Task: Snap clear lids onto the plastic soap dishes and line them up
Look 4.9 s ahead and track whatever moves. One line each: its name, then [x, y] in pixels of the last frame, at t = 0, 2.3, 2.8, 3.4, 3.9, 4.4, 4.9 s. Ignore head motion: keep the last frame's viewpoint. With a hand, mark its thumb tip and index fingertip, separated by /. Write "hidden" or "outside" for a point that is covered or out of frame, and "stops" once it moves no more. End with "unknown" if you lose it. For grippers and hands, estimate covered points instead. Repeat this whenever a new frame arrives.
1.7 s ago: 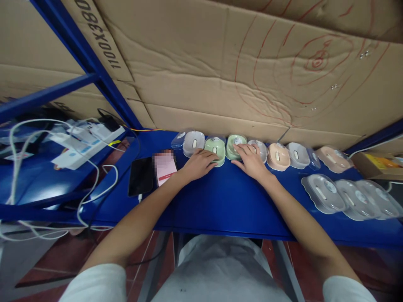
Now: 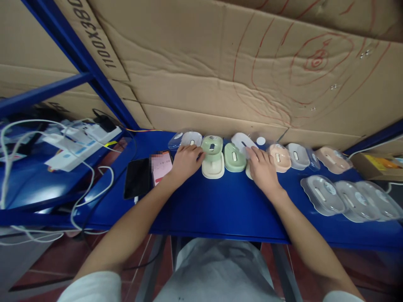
small lavender soap dish insert: [191, 140] [207, 143] [203, 141] stops
small peach soap dish insert: [280, 157] hidden [278, 154] [279, 155] [280, 155] [275, 149] [267, 148]
small cream soap tray: [251, 170] [259, 175] stops
left hand: [203, 153]/[202, 156] [201, 151]/[201, 146] [194, 148]/[196, 142] [168, 174]/[169, 146] [170, 149]/[167, 152] [209, 157]/[209, 160] [217, 170]/[221, 166]

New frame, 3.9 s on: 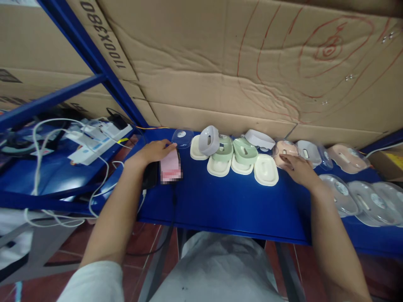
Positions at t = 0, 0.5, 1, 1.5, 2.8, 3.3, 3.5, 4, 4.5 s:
small peach soap dish insert: [286, 153] [280, 146] [268, 144] stops
long grey soap dish insert: [339, 195] [339, 195] [339, 195] [339, 195] [339, 195] [324, 189] [300, 193] [287, 186] [291, 161]
long clear lid: [339, 191] [339, 191] [339, 191] [339, 191] [339, 191] [323, 186] [302, 191] [308, 179] [308, 179]
left hand: [176, 145]/[173, 148] [212, 154]/[212, 156] [221, 166]/[225, 163] [220, 167]/[222, 164] stops
right hand: [282, 164]/[279, 157] [282, 156]/[280, 147] [292, 162]/[289, 159] [304, 161]/[303, 149] [310, 148]/[311, 146] [317, 195]/[329, 180] [303, 198]/[305, 183] [286, 199]/[288, 187] [298, 180]/[296, 170]

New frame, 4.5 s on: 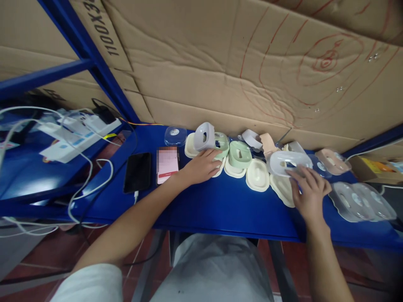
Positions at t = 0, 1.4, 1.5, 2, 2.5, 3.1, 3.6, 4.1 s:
long grey soap dish insert: [351, 202] [288, 161] [280, 156] [227, 147] [215, 137] [248, 124] [294, 145] [293, 149]
long clear lid: [353, 200] [291, 157] [285, 152] [231, 140] hidden hidden hidden hidden
left hand: [219, 169]/[219, 168] [224, 165]/[226, 160] [231, 179]/[233, 148] [226, 159]/[213, 133] [214, 144]/[197, 128] [217, 147]/[208, 131] [221, 149]/[213, 139] [219, 146]/[208, 146]

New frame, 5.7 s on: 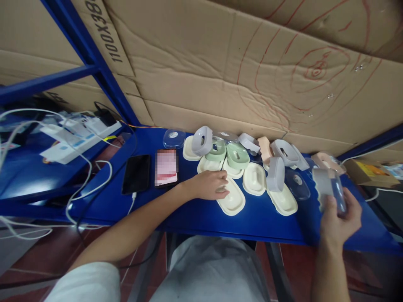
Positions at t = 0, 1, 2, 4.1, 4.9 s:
long grey soap dish insert: hidden [235, 177] [242, 166] [307, 154] [307, 154]
long clear lid: [331, 161] [331, 161] [331, 161] [346, 162] [282, 150]
left hand: [226, 191]/[223, 189] [230, 196]/[237, 172] [231, 193]/[232, 152] [228, 191]/[232, 176] [228, 191]/[232, 176]

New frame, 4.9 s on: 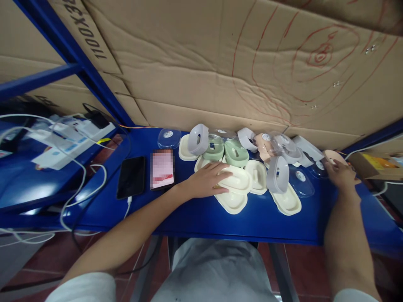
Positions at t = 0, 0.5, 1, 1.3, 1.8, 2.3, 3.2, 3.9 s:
long peach soap dish insert: [335, 160] [342, 165] [295, 147] [263, 135] stops
long cream soap tray: hidden hidden [340, 171] [340, 171] [338, 168] [355, 168] [239, 129] [239, 129]
left hand: [227, 191]/[232, 175] [228, 191]/[232, 176] [228, 191]/[232, 176] [228, 190]/[232, 175] [228, 191]/[232, 175] [228, 191]/[232, 175] [220, 209]/[226, 197] [224, 225]/[220, 218]
right hand: [327, 163]/[333, 162] [344, 166]/[342, 167] unknown

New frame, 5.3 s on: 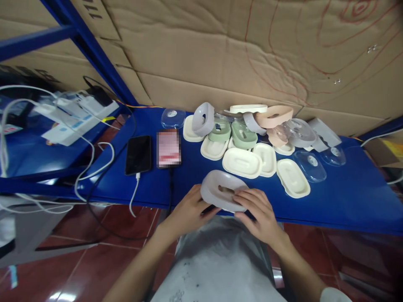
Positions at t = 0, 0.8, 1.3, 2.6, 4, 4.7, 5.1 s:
small green soap dish insert: [244, 135] [244, 135] [244, 135] [244, 135] [244, 135] [240, 132] [255, 160]
long grey soap dish insert: [224, 190] [234, 189] [233, 188] [232, 194] [337, 180] [346, 182] [346, 182]
long cream soap tray: hidden hidden [233, 190] [232, 196] [337, 181] [346, 183] [346, 183]
long cream soap tray: [242, 163] [242, 163] [242, 163] [242, 163] [242, 163] [231, 178] [238, 193]
long clear lid: [311, 165] [311, 165] [310, 163] [233, 189] [338, 176] [348, 178] [348, 178]
left hand: [219, 208]/[222, 200] [223, 206]/[226, 193] [221, 203]/[224, 195] [222, 211]/[224, 185] [221, 202]/[226, 189] [221, 197]/[228, 189] [223, 203]/[225, 201]
right hand: [236, 213]/[233, 199] [244, 212]/[238, 200] [314, 181]/[309, 169] [244, 210]/[239, 196] [328, 186]/[353, 177] [242, 144]/[241, 141] [270, 177]/[266, 168]

